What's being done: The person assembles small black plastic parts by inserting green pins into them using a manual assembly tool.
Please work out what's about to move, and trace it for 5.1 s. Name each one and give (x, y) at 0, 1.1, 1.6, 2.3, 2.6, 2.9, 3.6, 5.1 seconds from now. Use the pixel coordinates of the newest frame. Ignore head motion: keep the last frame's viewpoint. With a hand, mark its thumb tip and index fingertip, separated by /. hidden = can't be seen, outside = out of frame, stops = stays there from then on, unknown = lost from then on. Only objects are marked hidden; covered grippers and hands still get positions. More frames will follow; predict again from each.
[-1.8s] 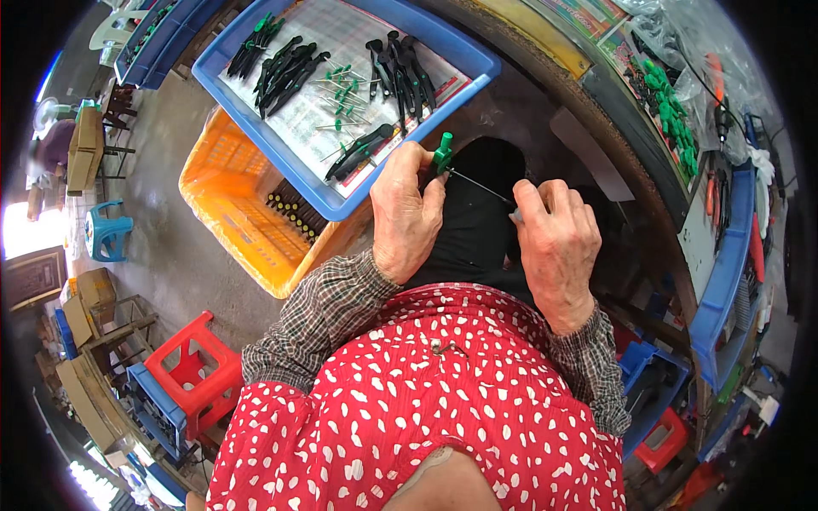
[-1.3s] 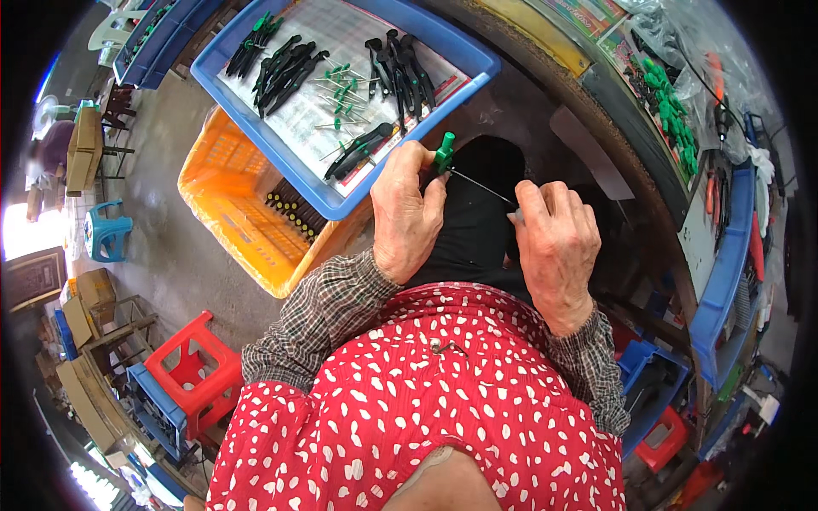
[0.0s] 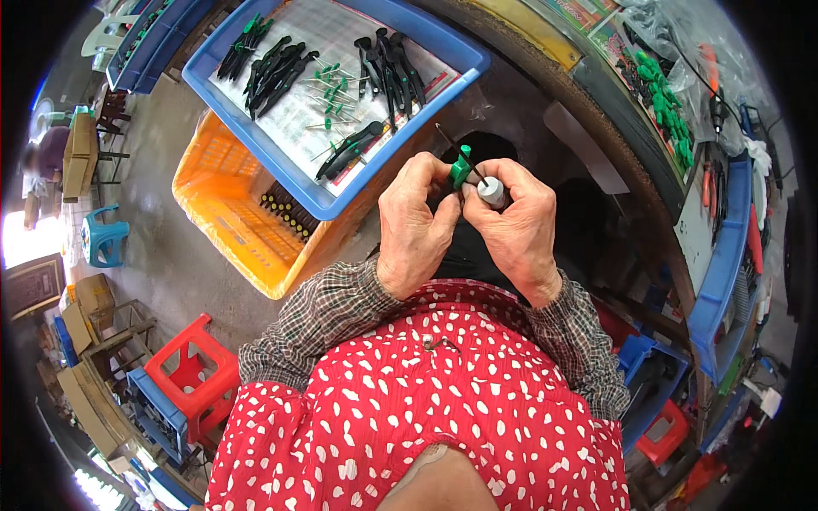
grey-handled screwdriver: (486, 185) (473, 204) (492, 192) (476, 211) (492, 191) (500, 187) (493, 201) (499, 192)

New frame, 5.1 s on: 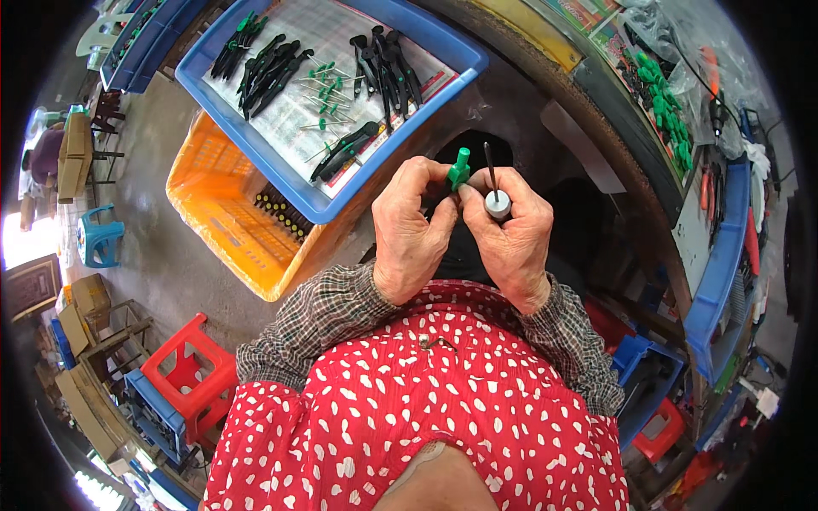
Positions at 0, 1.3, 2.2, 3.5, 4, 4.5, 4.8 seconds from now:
grey-handled screwdriver: (496, 198) (502, 206) (502, 203) (645, 83) (657, 67) (524, 223) (513, 238)
green plastic compass head: (459, 169) (467, 174) (465, 171) (455, 171) (448, 174) (462, 174) (458, 188)
black compass legs with green-wheeled spindle: (440, 194) (448, 197) (446, 194) (462, 195) (459, 195) (476, 215) (465, 231)
left hand: (449, 199)/(447, 178) (455, 200)/(454, 181) (455, 196)/(452, 180) (456, 193)/(449, 180) (451, 197)/(446, 186) (470, 200)/(463, 187) (453, 219)/(456, 206)
right hand: (463, 193)/(475, 187) (471, 200)/(481, 191) (470, 197)/(483, 187) (632, 83)/(639, 77) (641, 65)/(648, 59) (482, 235)/(485, 211) (474, 243)/(475, 234)

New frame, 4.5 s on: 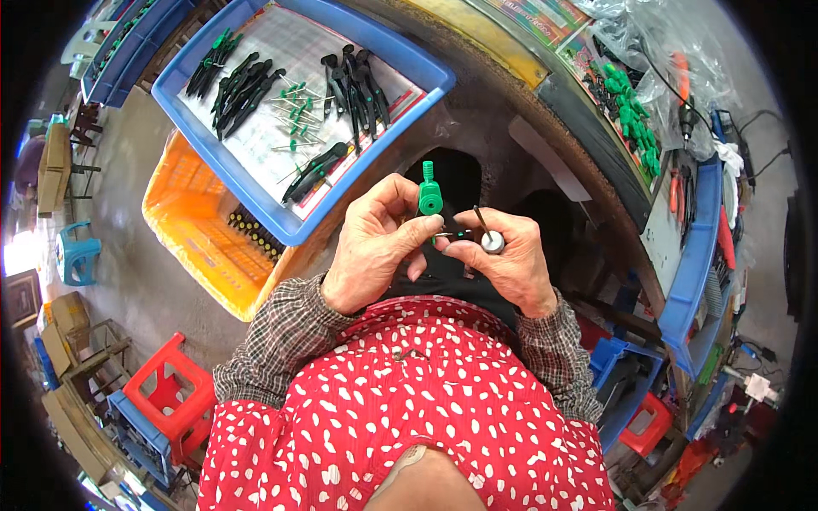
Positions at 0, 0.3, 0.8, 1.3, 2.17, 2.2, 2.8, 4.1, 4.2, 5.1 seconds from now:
grey-handled screwdriver: (491, 239) (480, 254) (485, 286) (479, 307) (482, 263) (484, 263) (488, 254) (489, 261) (490, 261) (491, 250)
green plastic compass head: (429, 193) (426, 207) (427, 240) (417, 260) (418, 224) (418, 225) (421, 210) (426, 206) (427, 203) (435, 188)
black compass legs with green-wheeled spindle: (444, 233) (434, 249) (425, 277) (413, 291) (421, 254) (421, 255) (425, 244) (427, 244) (428, 243) (445, 231)
left hand: (436, 219)/(430, 206) (421, 237)/(424, 224) (411, 273)/(414, 265) (391, 296)/(393, 274) (410, 250)/(421, 232) (411, 251)/(420, 233) (413, 236)/(419, 220) (415, 236)/(417, 221) (417, 235)/(418, 221) (429, 220)/(430, 208)
right hand: (449, 251)/(453, 228) (443, 259)/(444, 251) (446, 295)/(454, 282) (446, 314)/(447, 291) (444, 272)/(456, 256) (445, 273)/(456, 257) (444, 257)/(453, 251) (443, 252)/(454, 252) (443, 251)/(454, 251) (442, 244)/(452, 233)

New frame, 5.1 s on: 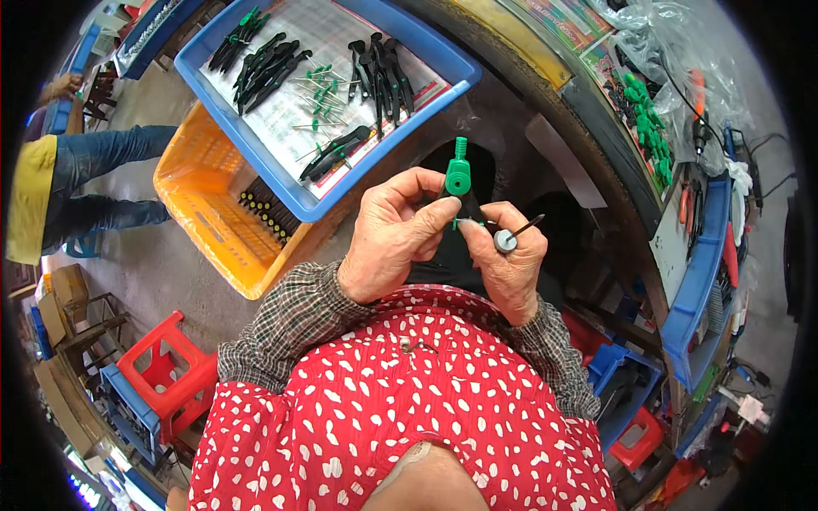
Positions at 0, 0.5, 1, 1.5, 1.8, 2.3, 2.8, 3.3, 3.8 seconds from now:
grey-handled screwdriver: (507, 239) (525, 186) (532, 209) (581, 179) (636, 141) (644, 75) (663, 81) (602, 156) (546, 214)
green plastic compass head: (458, 172) (475, 204) (482, 203) (532, 169) (588, 127) (612, 71) (632, 83) hidden hidden
black compass legs with green-wheeled spindle: (464, 216) (466, 244) (474, 253) (470, 230) (477, 210) (470, 206) (467, 206) (483, 208) (482, 218)
left hand: (450, 203)/(451, 192) (464, 228)/(467, 219) (477, 241)/(478, 233) (474, 231)/(477, 228) (481, 211)/(482, 209) (473, 205)/(473, 201) (466, 208)/(467, 203) (482, 209)/(480, 205) (484, 231)/(479, 218)
right hand: (460, 229)/(470, 220) (482, 189)/(471, 176) (484, 185)/(482, 185) (548, 148)/(535, 150) (599, 113)/(593, 113) (621, 64)/(621, 66) (643, 79)/(644, 81) (559, 144)/(562, 132) (501, 204)/(507, 201)

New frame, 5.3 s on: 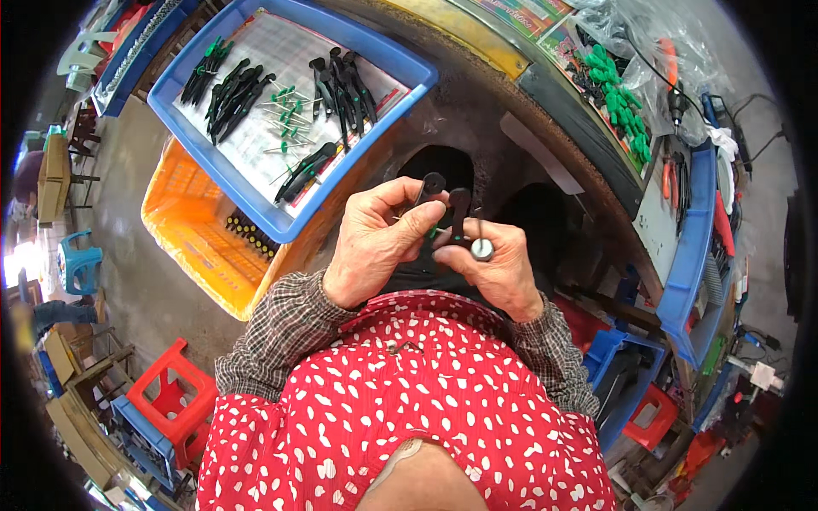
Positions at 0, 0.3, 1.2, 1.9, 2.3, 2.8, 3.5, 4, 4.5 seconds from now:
grey-handled screwdriver: (482, 247) (482, 261) (450, 315) (454, 269) (456, 263) (430, 261) (459, 226) (457, 226) (520, 218)
black compass legs with green-wheeled spindle: (444, 215) (431, 232) (400, 284) (410, 232) (412, 227) (409, 216) (408, 215) (414, 214) (417, 215)
left hand: (436, 209)/(442, 204) (417, 233)/(426, 220) (376, 293)/(387, 269) (391, 235)/(399, 213) (390, 226)/(394, 207) (412, 233)/(414, 199) (398, 218)/(410, 200) (405, 229)/(411, 210) (402, 224)/(404, 213)
right hand: (440, 258)/(446, 245) (441, 263)/(443, 258) (420, 319)/(424, 306) (416, 272)/(428, 272) (415, 265)/(430, 266) (400, 267)/(411, 249) (424, 232)/(428, 227) (415, 237)/(419, 212) (478, 216)/(485, 201)

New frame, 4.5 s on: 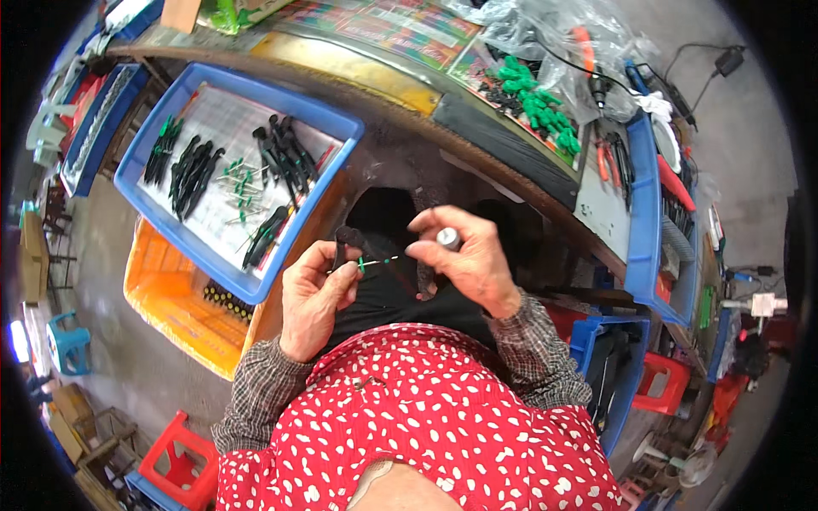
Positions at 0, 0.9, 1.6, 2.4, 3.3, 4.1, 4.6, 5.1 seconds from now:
grey-handled screwdriver: (449, 238) (602, 155) (584, 183) stops
black compass legs with green-wheeled spindle: (364, 255) (376, 253) (385, 256) (379, 254) (386, 249) (379, 248) stops
left hand: (352, 266)/(353, 256) (367, 261)/(368, 253) (370, 281)/(373, 261) (362, 277)/(363, 260) (358, 274)/(361, 258) (353, 271)/(355, 255) (353, 270)/(355, 256) (348, 268)/(349, 258)
right hand: (417, 245)/(422, 229) (585, 154)/(596, 142) (385, 279)/(387, 263) (376, 263)/(379, 265) (374, 273)/(378, 260) (376, 276)/(377, 264) (372, 269)/(378, 264) (373, 266)/(376, 265)

